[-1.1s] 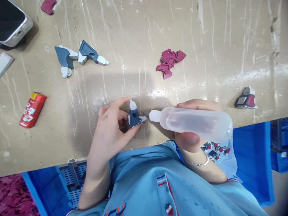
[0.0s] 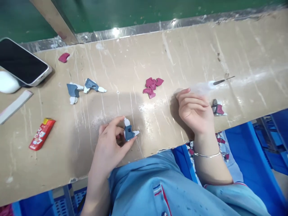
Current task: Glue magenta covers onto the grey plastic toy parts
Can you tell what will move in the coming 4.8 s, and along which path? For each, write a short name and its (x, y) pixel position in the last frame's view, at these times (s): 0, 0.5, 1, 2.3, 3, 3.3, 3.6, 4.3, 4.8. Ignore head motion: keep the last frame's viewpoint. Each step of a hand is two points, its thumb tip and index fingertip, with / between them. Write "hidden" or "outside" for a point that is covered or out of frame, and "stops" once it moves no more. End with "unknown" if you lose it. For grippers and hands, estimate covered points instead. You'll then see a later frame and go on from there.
grey and white toy part: (129, 132) (130, 131) (131, 130) (128, 129) (125, 142) (124, 142) (123, 142) (132, 140) (134, 137)
magenta plastic cover: hidden hidden (147, 115) (128, 131) (121, 145) (121, 145) (119, 145) (130, 145) (135, 139)
left hand: (130, 134)/(126, 119) (130, 134)/(126, 119) (132, 133)/(126, 118) (127, 136)/(124, 118) (128, 145)/(114, 127) (129, 149)/(117, 129) (128, 149)/(115, 128) (132, 146)/(121, 129) (135, 144)/(120, 144)
right hand: (195, 91)/(191, 87) (146, 92)/(146, 91) (144, 114)/(143, 115) (135, 139)/(124, 140) (133, 153)/(136, 144) (133, 153)/(140, 147) (131, 153)/(138, 150) (127, 147)/(139, 133) (128, 143)/(141, 129)

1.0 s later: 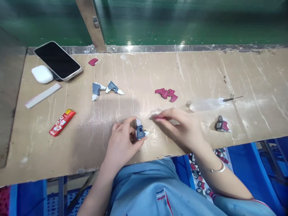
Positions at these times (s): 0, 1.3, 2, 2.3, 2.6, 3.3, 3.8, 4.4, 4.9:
grey and white toy part: (140, 131) (138, 130) (141, 138) (141, 138) (141, 137) (145, 138) (146, 137) (147, 131) (150, 132)
magenta plastic cover: (159, 119) (141, 130) (138, 140) (138, 140) (137, 139) (143, 143) (147, 139) (148, 135) (150, 137)
left hand: (141, 135)/(137, 119) (137, 136)/(136, 119) (143, 141)/(131, 124) (144, 145)/(134, 126) (144, 144)/(136, 123) (142, 145)/(137, 127) (145, 144)/(134, 141) (146, 140)/(132, 139) (147, 136)/(144, 128)
right hand: (156, 118)/(155, 118) (146, 139)/(137, 138) (146, 150)/(156, 139) (146, 150)/(159, 142) (145, 149)/(157, 144) (139, 144)/(155, 131) (140, 141)/(154, 129) (151, 132)/(158, 126) (154, 136)/(161, 129)

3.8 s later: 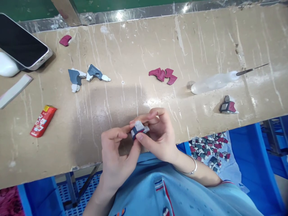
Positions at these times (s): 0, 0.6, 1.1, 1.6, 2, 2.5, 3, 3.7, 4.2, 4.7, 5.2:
grey and white toy part: (139, 130) (139, 124) (141, 125) (140, 128) (139, 127) (141, 128) (140, 129) (144, 131) (143, 128) (134, 138) (164, 123)
magenta plastic cover: (140, 132) (140, 128) (141, 130) (139, 131) (138, 132) (140, 132) (140, 133) hidden hidden (128, 140) (163, 127)
left hand: (138, 137)/(124, 136) (140, 133)/(121, 135) (139, 129)/(134, 121) (147, 135)/(140, 123) (148, 142)/(141, 124) (141, 134)/(142, 130) (142, 135)/(141, 122) (141, 134)/(145, 126) (141, 131)/(138, 126) (130, 134)/(135, 135) (128, 127)/(134, 120)
right hand: (132, 135)/(147, 121) (141, 126)/(152, 117) (145, 130)/(155, 119) (147, 139)/(138, 127) (140, 142)/(137, 132) (146, 139)/(140, 128) (147, 138)/(137, 131) (140, 138)/(137, 125) (146, 132)/(143, 125) (141, 160)/(140, 128) (175, 133)/(173, 130)

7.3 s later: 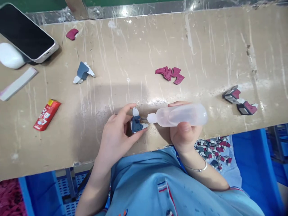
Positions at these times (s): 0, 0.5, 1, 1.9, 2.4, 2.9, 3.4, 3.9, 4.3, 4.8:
translucent glue bottle: (180, 116) (182, 120) (183, 122) (183, 128) (182, 130) (189, 132) (189, 134) (179, 128) (181, 133) (218, 84)
left hand: (142, 127)/(138, 107) (142, 127)/(139, 107) (142, 127)/(139, 108) (141, 127)/(138, 108) (139, 128)/(138, 108) (138, 128)/(137, 107) (138, 128)/(137, 108) (139, 127)/(138, 109) (138, 127)/(137, 109) (136, 126)/(136, 110)
right hand: (180, 123)/(170, 108) (178, 129)/(172, 111) (177, 130)/(172, 112) (176, 138)/(170, 114) (175, 143)/(166, 119) (183, 144)/(172, 122) (185, 147)/(176, 119) (172, 139)/(171, 114) (175, 144)/(175, 119) (231, 82)/(209, 86)

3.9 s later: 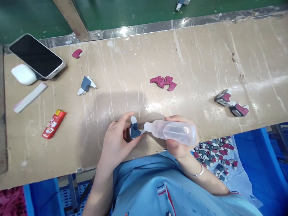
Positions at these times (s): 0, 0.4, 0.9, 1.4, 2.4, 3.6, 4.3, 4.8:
translucent glue bottle: (173, 131) (176, 136) (209, 89) (211, 89) stops
magenta plastic cover: (156, 80) (156, 80) (156, 80) (153, 80) (132, 129) (128, 132) (128, 133) (139, 136)
left hand: (137, 132)/(136, 114) (137, 132)/(135, 114) (135, 131)/(134, 116) (136, 130)/(132, 115) (133, 133)/(132, 113) (135, 135)/(124, 117) (133, 134)/(124, 113) (139, 138)/(129, 117)
right hand: (165, 141)/(164, 119) (168, 146)/(168, 123) (218, 88)/(198, 92) (149, 80)/(152, 80) (140, 135)/(127, 133) (137, 136)/(134, 126) (137, 136)/(137, 131) (133, 136)/(134, 119)

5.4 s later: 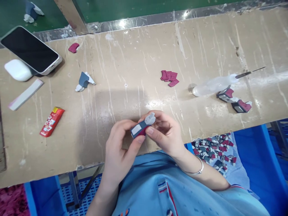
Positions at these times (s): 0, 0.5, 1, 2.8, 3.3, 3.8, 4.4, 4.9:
grey and white toy part: (142, 125) (143, 124) (144, 126) (220, 101) (201, 101) (207, 102) hidden hidden
grey toy part with magenta cover: (226, 94) (226, 94) (226, 94) (226, 94) (226, 94) (223, 87) hidden hidden
grey and white toy part: outside outside outside hidden hidden (156, 108) (206, 108) hidden
magenta plastic cover: (142, 132) (142, 131) (142, 133) hidden hidden (207, 103) hidden hidden
right hand: (144, 130)/(141, 118) (144, 128)/(139, 119) (139, 128)/(137, 122) (216, 113)/(200, 111) (185, 109)/(188, 108) (194, 104)/(206, 86) (258, 135)/(248, 129) (237, 84)/(192, 90)

